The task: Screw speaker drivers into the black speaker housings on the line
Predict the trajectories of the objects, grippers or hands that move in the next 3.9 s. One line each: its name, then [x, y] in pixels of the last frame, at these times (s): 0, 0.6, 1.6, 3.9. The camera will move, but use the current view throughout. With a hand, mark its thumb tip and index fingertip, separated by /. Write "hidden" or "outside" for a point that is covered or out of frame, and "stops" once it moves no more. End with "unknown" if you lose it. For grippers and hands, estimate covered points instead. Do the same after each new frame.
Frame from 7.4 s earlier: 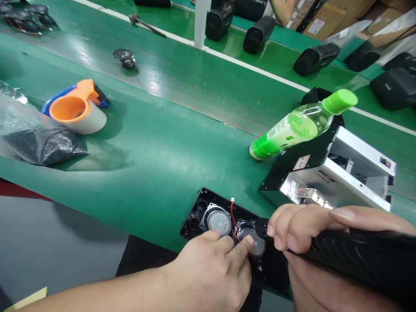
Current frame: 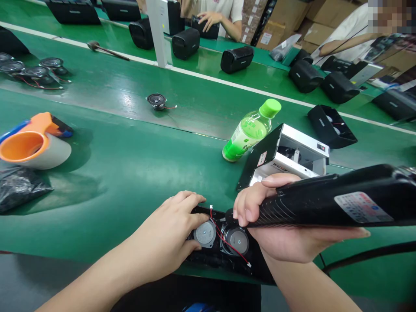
black electric screwdriver: [315, 204] [312, 188] [318, 190] hidden
right hand: [389, 232]/[266, 184] [394, 217]/[270, 174] [384, 209]/[273, 174] unknown

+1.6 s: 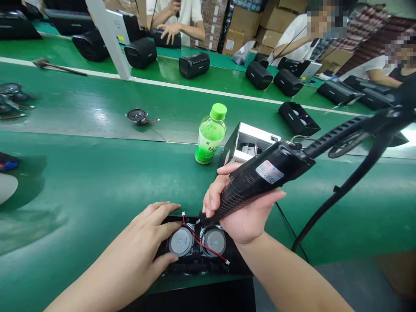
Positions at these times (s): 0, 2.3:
left hand: [170, 246]/[182, 231] [174, 258]/[183, 233]

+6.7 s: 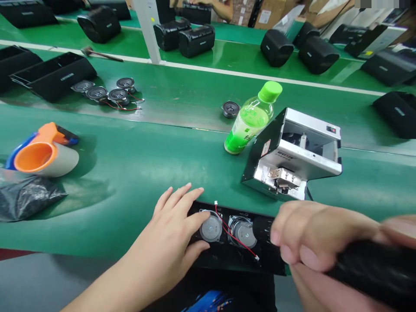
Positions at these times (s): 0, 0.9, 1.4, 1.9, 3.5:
black electric screwdriver: [358, 263] [284, 212] [285, 211] [282, 210] [298, 219]
left hand: [197, 234]/[210, 219] [207, 235]/[212, 219] stops
right hand: [364, 233]/[351, 250] [365, 249]/[278, 185] [331, 235]/[281, 186] [352, 219]/[282, 187] [348, 274]/[241, 196]

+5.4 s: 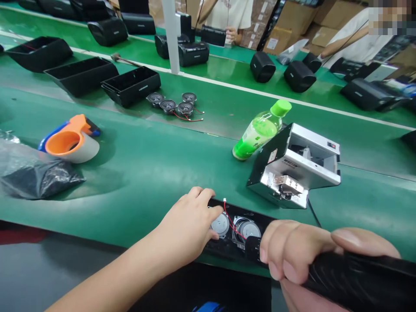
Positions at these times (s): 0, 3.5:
left hand: [213, 233]/[217, 215] [226, 272]/[217, 190]

